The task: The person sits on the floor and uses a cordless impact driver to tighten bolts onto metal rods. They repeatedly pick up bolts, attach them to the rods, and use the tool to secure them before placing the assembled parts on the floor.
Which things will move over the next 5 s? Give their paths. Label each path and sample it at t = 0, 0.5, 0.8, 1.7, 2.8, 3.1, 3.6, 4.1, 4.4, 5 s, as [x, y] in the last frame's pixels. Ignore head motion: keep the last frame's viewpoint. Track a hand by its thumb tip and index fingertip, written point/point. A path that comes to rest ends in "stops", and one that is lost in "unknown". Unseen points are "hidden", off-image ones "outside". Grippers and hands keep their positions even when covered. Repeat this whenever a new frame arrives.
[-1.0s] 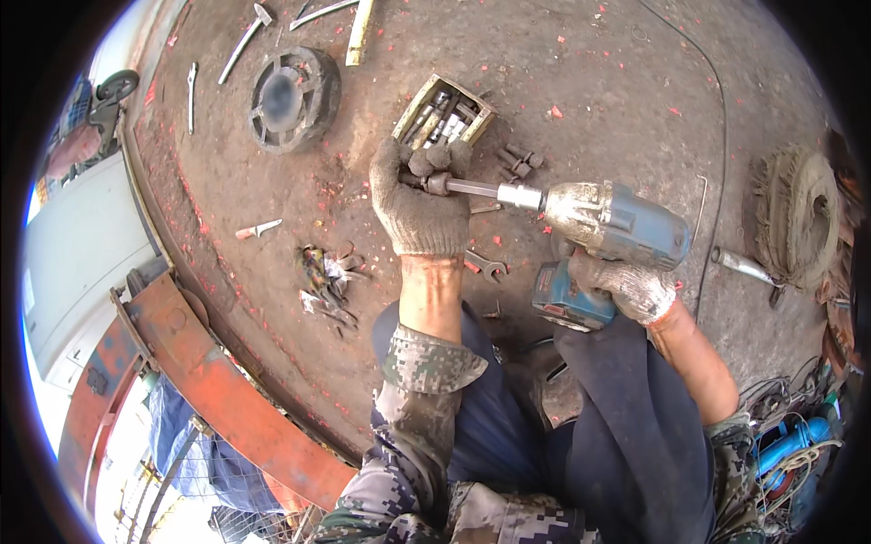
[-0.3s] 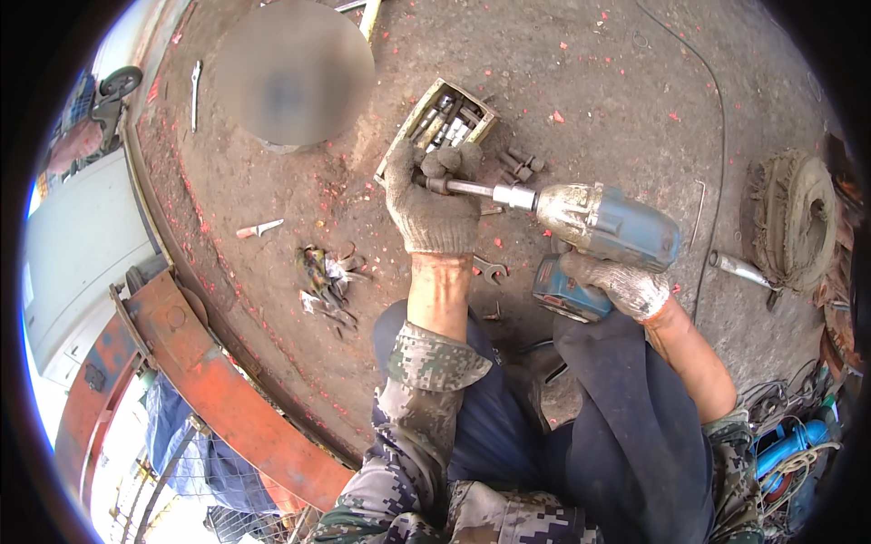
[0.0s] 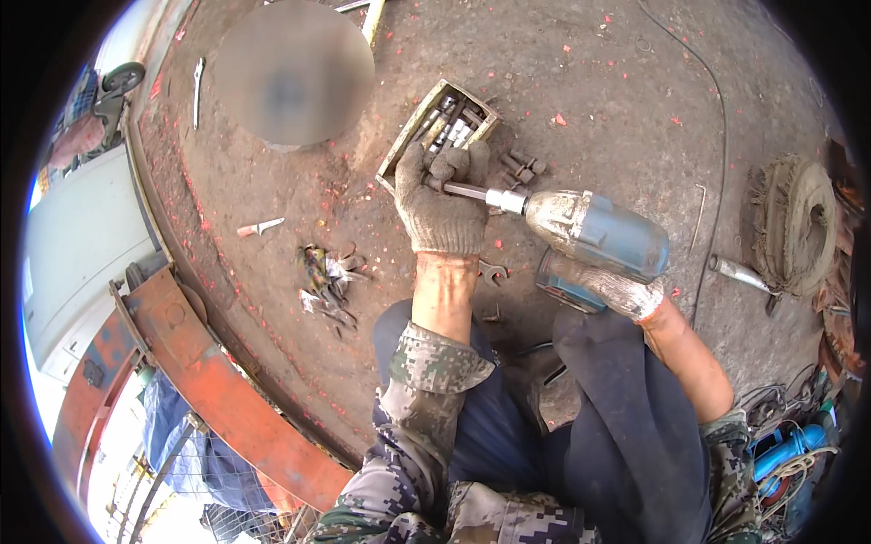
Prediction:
blue cordless impact driver: [593, 241] [597, 229] [602, 229] [624, 222] [662, 212] [663, 209] [675, 206] [681, 213] stops
long hex bit with chrome socket: [485, 196] [492, 186] [495, 186] [527, 176] [581, 167] [571, 166] [545, 158] [564, 225] [581, 232] [551, 231]
dark socket-head bolt: [434, 184] [441, 180] [440, 180] [459, 170] [498, 160] [496, 159] [471, 162] [508, 216] [536, 217] [522, 215]
round threading die: hidden hidden hidden [429, 166] [490, 178] [496, 185] [474, 190] [506, 236] hidden hidden
left hand: [411, 147]/[430, 154] [419, 139]/[434, 161] [416, 143]/[432, 168] [375, 148]/[433, 149] [451, 158]/[481, 131] [481, 146]/[491, 137] [446, 156]/[465, 147] [502, 207]/[505, 200] [544, 220]/[540, 199] [460, 181]/[515, 180]
right hand: [589, 275]/[573, 234] [566, 262]/[560, 237] [573, 261]/[563, 246] [590, 248]/[582, 236] [645, 236]/[627, 219] [644, 236]/[630, 220] [653, 223]/[640, 203] [664, 229]/[681, 224] [578, 251]/[575, 219] [551, 238]/[553, 228]

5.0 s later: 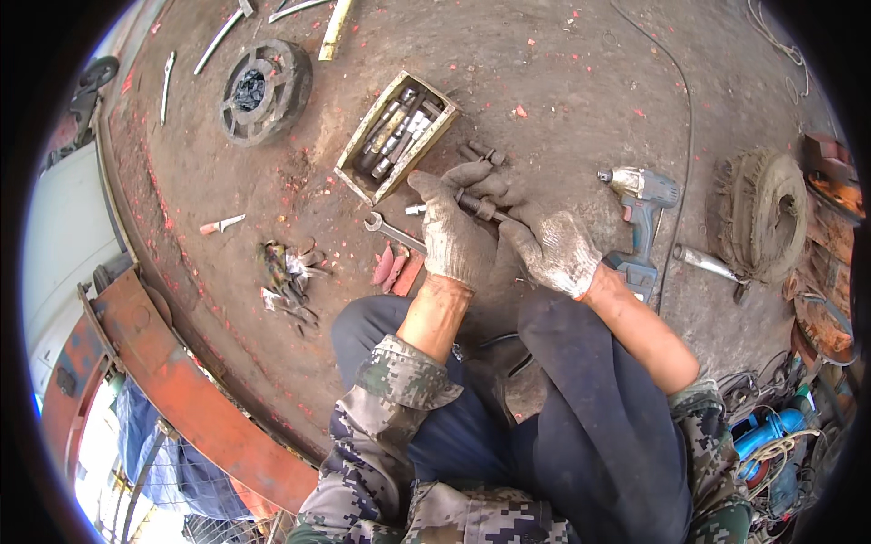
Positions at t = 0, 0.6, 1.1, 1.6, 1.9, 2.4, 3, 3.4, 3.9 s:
long hex bit with chrome socket: [505, 219] [541, 209] [563, 202] [563, 202] [563, 202] [563, 202] [563, 202] hidden hidden
bunch of dark bolts: [482, 155] [482, 155] [482, 155] [465, 174] [441, 204] [391, 270] [364, 298] [342, 313] [310, 338]
left hand: [413, 172]/[470, 170] [413, 153]/[438, 204] [287, 162]/[332, 192] [441, 210]/[455, 216] [419, 208]/[441, 214] [387, 228]/[427, 225] [361, 255]/[382, 249] [361, 261]/[380, 258] [354, 265]/[383, 258]
right hand: [507, 228]/[509, 218] [500, 265]/[487, 248] [556, 225]/[551, 203] [483, 184]/[480, 155] [484, 178]/[473, 163] [443, 267]/[427, 248] [454, 233]/[460, 224] [553, 195]/[570, 181] [451, 205]/[449, 188]

